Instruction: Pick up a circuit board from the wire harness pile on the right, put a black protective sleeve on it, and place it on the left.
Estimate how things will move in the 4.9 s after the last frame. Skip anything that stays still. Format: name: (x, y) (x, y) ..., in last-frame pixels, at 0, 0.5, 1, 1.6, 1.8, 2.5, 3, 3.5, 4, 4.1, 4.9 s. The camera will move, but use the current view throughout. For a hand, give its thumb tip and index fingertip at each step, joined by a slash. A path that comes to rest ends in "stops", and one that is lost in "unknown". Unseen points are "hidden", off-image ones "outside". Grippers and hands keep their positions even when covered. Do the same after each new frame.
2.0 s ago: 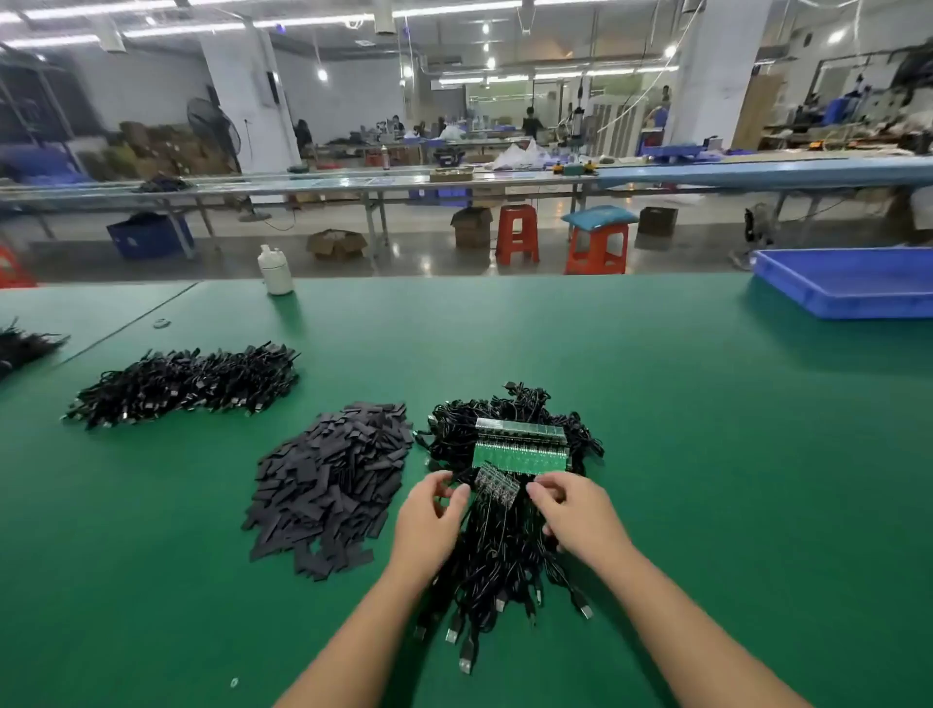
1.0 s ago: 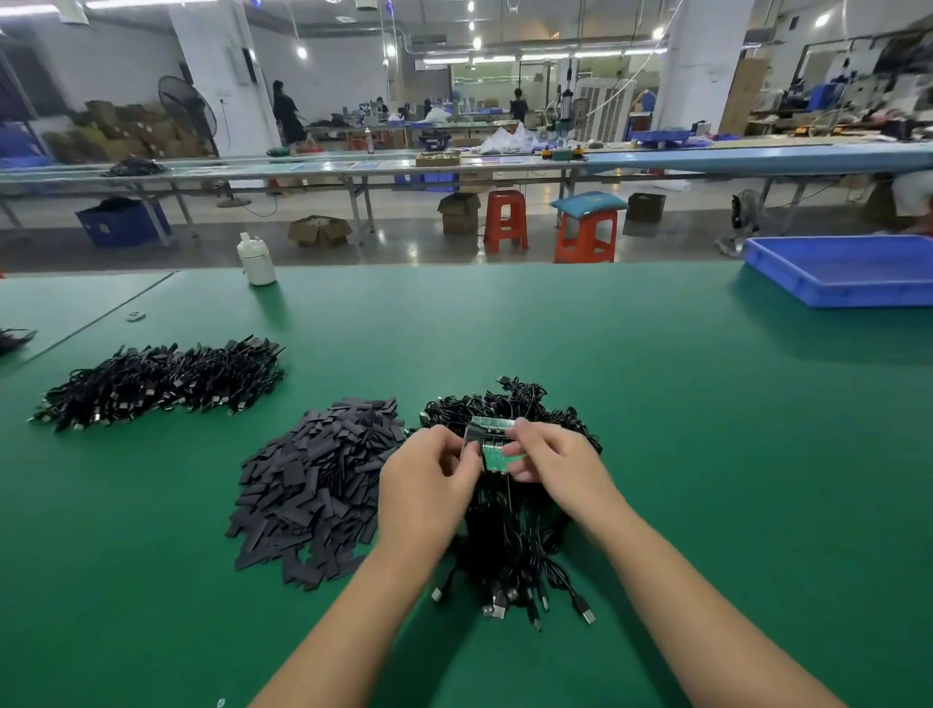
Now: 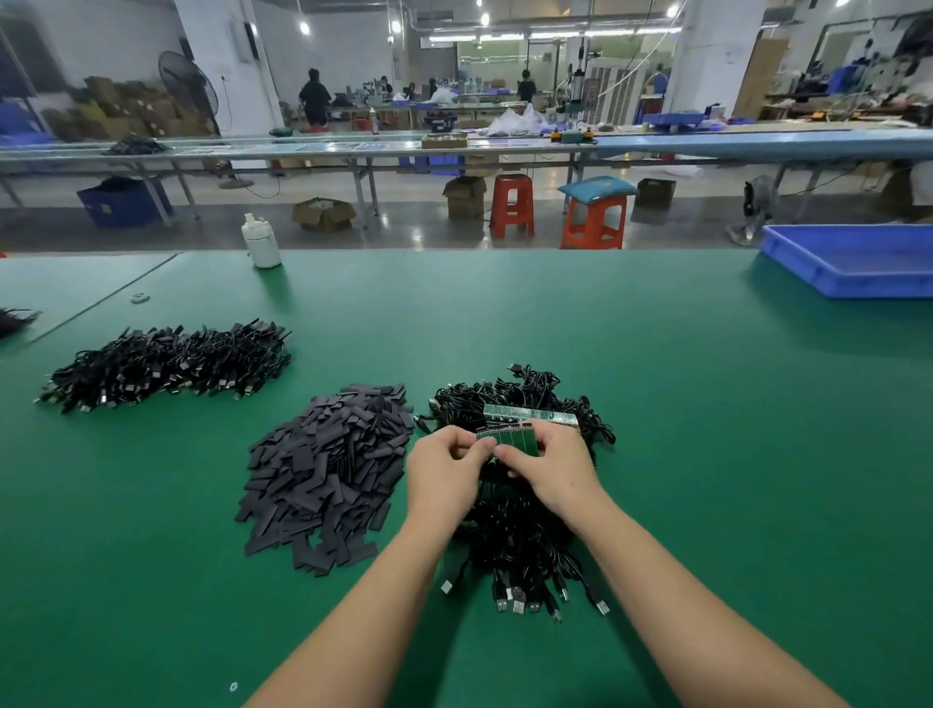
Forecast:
strip of joined green circuit boards with cables: (509, 439) (539, 426) (522, 414) stops
black USB cable with small circuit board: hidden (447, 494) (447, 520) (456, 508) (474, 511) (499, 558) (513, 578) (519, 583) (526, 594) (526, 594) (533, 601)
flat black protective sleeve: hidden hidden hidden hidden (387, 536) (441, 539) (443, 538) (445, 541) (465, 546) stops
left hand: (491, 435)/(485, 452) (456, 392)/(444, 409) (427, 452)/(423, 474) (373, 558)/(367, 550) (393, 545)/(384, 539) (444, 548)/(448, 522) (443, 549)/(455, 535) (449, 554)/(460, 533) (467, 553)/(476, 541) (465, 548)/(471, 555) (461, 546)/(470, 539)
right hand: (494, 448)/(502, 450) (541, 427)/(553, 381) (448, 462)/(443, 491) (464, 519)/(464, 532) (490, 508)/(490, 520) (479, 529)/(467, 540) (480, 535)/(472, 549) (479, 540)/(472, 557) (473, 548)/(464, 564) stops

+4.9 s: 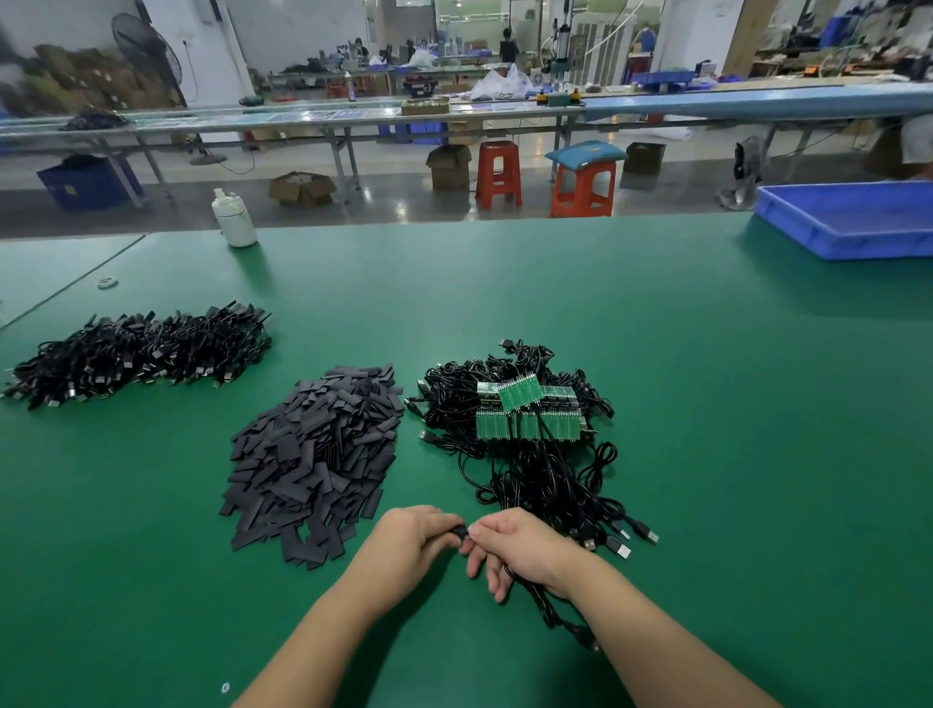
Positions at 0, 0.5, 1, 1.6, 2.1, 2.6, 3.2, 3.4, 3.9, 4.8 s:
strip of joined green circuit boards with cables: (519, 393) (519, 393) (519, 393) (519, 393) (519, 393) (519, 393) (519, 393) (508, 400) (447, 433) (486, 399)
black USB cable with small circuit board: (535, 591) (535, 591) (536, 597) (488, 549) (425, 551) (422, 556) (234, 519) (169, 484) (120, 519) (120, 519)
flat black protective sleeve: (459, 531) (471, 532) (467, 529) (474, 455) (444, 460) (444, 478) (228, 445) (177, 437) (154, 458) (154, 458)
left hand: (458, 532)/(467, 524) (462, 532)/(472, 527) (456, 528)/(472, 520) (457, 506)/(474, 507) (436, 526)/(447, 548) (435, 503)/(447, 536) (238, 457)/(243, 474) (203, 499)/(170, 461) (433, 440)/(433, 422) (490, 380)/(486, 389)
right hand: (469, 526)/(461, 554) (475, 528)/(463, 551) (471, 525)/(469, 555) (472, 471)/(456, 472) (440, 471)/(437, 442) (450, 458)/(444, 440) (500, 414)/(505, 390) (514, 391)/(557, 360) (477, 410)/(483, 416) (496, 367)/(494, 376)

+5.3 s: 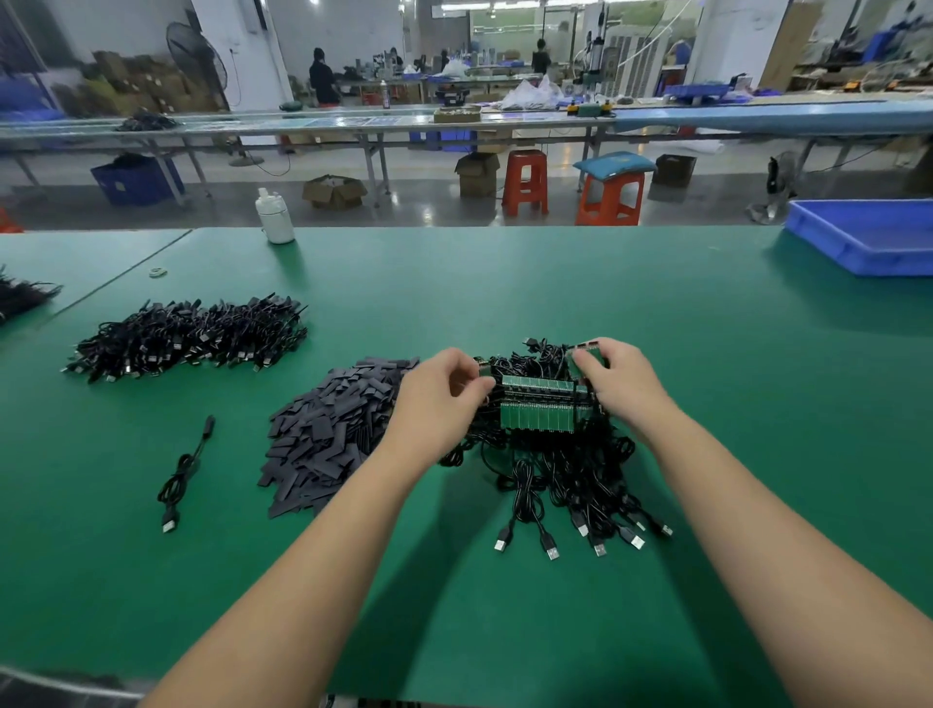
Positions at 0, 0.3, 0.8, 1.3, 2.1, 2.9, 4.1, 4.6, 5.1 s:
strip of joined green circuit boards with cables: (582, 358) (539, 378) stops
black USB cable with small circuit board: (468, 431) (491, 437) (517, 446) (484, 505) (490, 522) (506, 523) (541, 521) (547, 528) (548, 530)
left hand: (488, 376)/(479, 382) (506, 402)/(501, 390) (507, 391)/(505, 392) (371, 449)/(376, 441) (366, 473)/(372, 456) (337, 471)/(345, 464) (443, 478)/(458, 467) (456, 481)/(457, 464) (454, 481)/(460, 466)
right hand: (576, 350)/(580, 366) (551, 379)/(586, 342) (519, 368)/(493, 393) (447, 466)/(440, 487) (457, 496)/(464, 514) (472, 491)/(471, 507) (489, 470)/(478, 474) (494, 470)/(482, 485) (493, 477)/(482, 492)

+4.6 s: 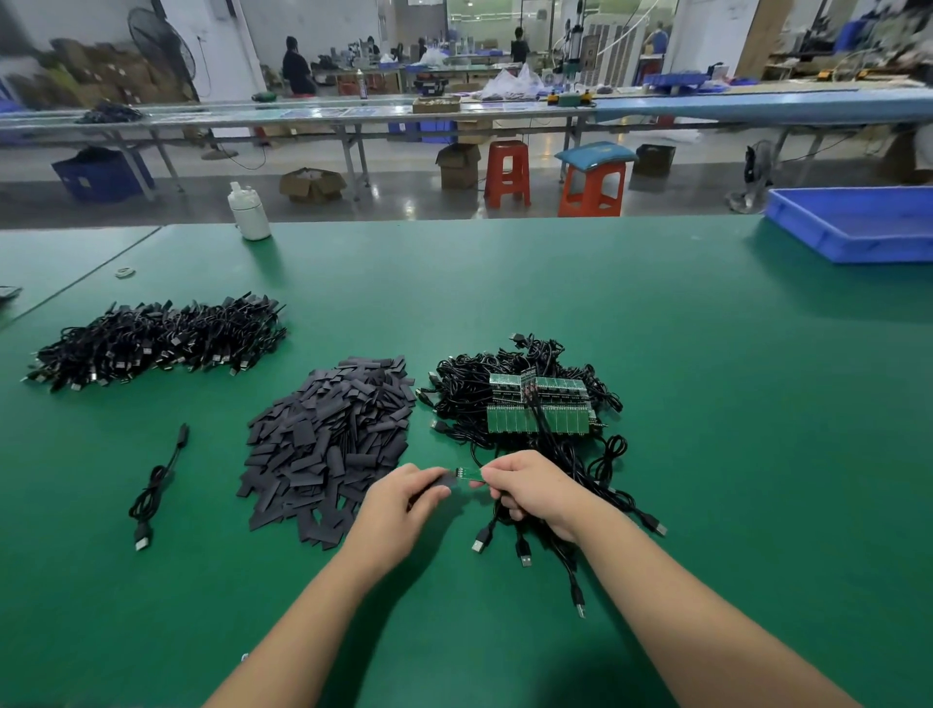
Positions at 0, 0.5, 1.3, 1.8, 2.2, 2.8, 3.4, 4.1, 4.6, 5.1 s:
black USB cable with small circuit board: (539, 530) (540, 532) (543, 537) (536, 536) (529, 539) (531, 531) (531, 533) (527, 524) (426, 522) (342, 565)
flat black protective sleeve: (445, 479) (447, 481) (450, 485) (462, 487) (459, 494) (465, 491) (468, 489) (464, 444) (474, 426) (351, 491)
left hand: (445, 485)/(446, 467) (442, 486)/(449, 469) (445, 485)/(455, 468) (455, 487)/(463, 472) (450, 485)/(458, 480) (464, 495)/(473, 485) (447, 498)/(463, 485) (466, 471)/(451, 424) (440, 485)/(443, 490) (336, 542)/(349, 533)
right hand: (483, 472)/(472, 489) (483, 479)/(472, 495) (482, 478)/(473, 496) (476, 482)/(466, 500) (467, 488)/(467, 510) (475, 495)/(465, 499) (487, 488)/(474, 474) (476, 461)/(472, 452) (473, 434)/(469, 429) (473, 440)/(461, 445)

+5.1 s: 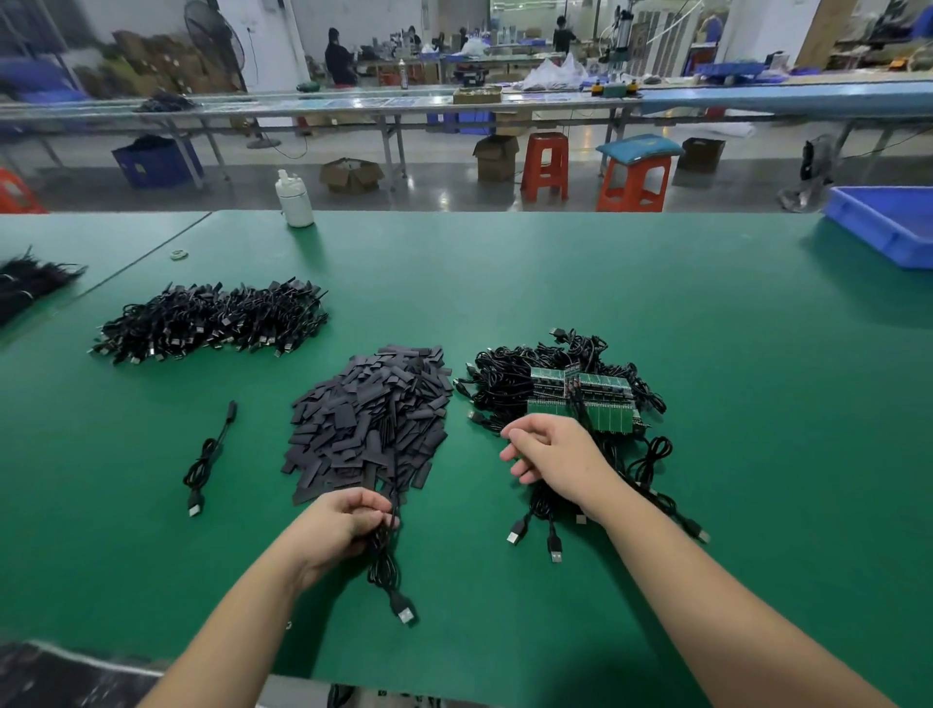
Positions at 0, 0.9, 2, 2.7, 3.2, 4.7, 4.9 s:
strip of joined green circuit boards with cables: (573, 380) (553, 394) (543, 380) (618, 358) (577, 374) (607, 376) (613, 380)
black USB cable with small circuit board: (382, 546) (216, 473) stops
flat black protective sleeve: (392, 474) (245, 415) stops
black USB cable with small circuit board: hidden hidden hidden (507, 404) (519, 454) (540, 455) (530, 436)
left hand: (375, 523)/(387, 516) (275, 473)/(300, 443) (532, 389)/(529, 394) (456, 348)/(459, 353) (508, 372)/(506, 375) (528, 412)/(541, 420) (527, 401)/(541, 420)
right hand: (514, 432)/(502, 437) (559, 390)/(568, 373) (543, 382)/(534, 383) (618, 335)/(603, 323) (571, 358)/(550, 347) (592, 354)/(570, 339) (607, 360)/(585, 347)

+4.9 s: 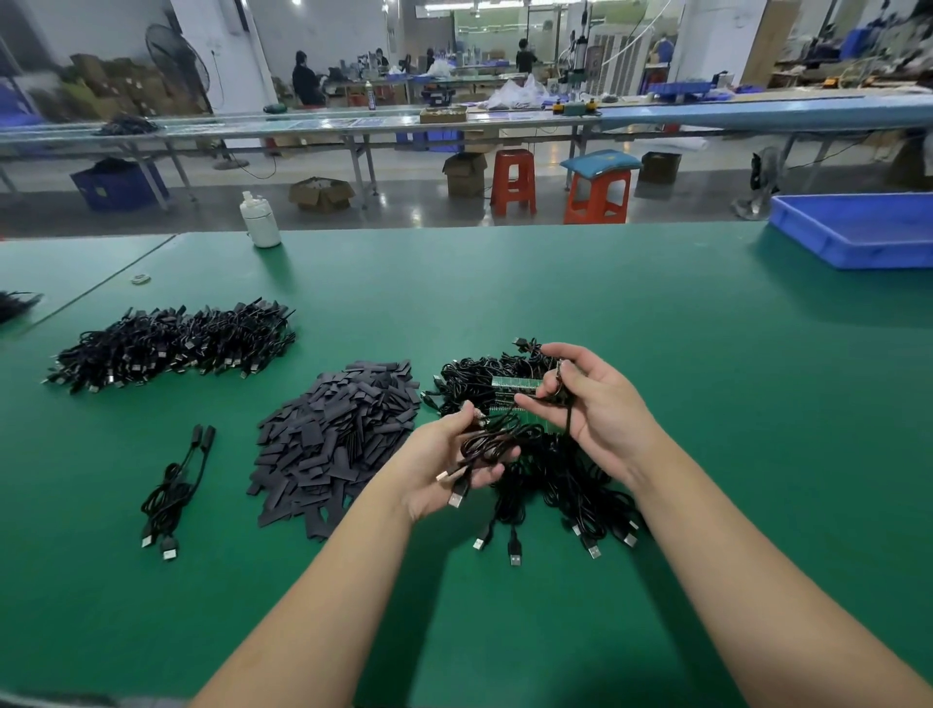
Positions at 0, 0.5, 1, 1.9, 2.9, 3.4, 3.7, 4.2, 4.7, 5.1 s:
strip of joined green circuit boards with cables: (561, 384) (548, 408) (562, 406) (563, 395) (546, 395) stops
black USB cable with small circuit board: (488, 442) (493, 426) (486, 445) (443, 440) (472, 479) (494, 522) (525, 546) (531, 549) (539, 551) (554, 547)
flat black protective sleeve: hidden hidden hidden hidden hidden hidden hidden (356, 497) (451, 483) (457, 484)
left hand: (483, 408)/(499, 426) (494, 412)/(468, 377) (498, 427)/(506, 420) (435, 395)/(460, 407) (475, 439)/(474, 478) (450, 454)/(453, 464) (371, 490)/(375, 490) (368, 508)/(353, 498) (452, 497)/(459, 468) (463, 488)/(470, 469)
right hand: (555, 366)/(535, 355) (501, 417)/(520, 382) (530, 414)/(538, 388) (569, 434)/(543, 377) (474, 412)/(466, 432) (460, 457)/(454, 481) (478, 478)/(474, 504) (480, 488)/(473, 508) (491, 479)/(486, 506) (503, 479)/(498, 500)

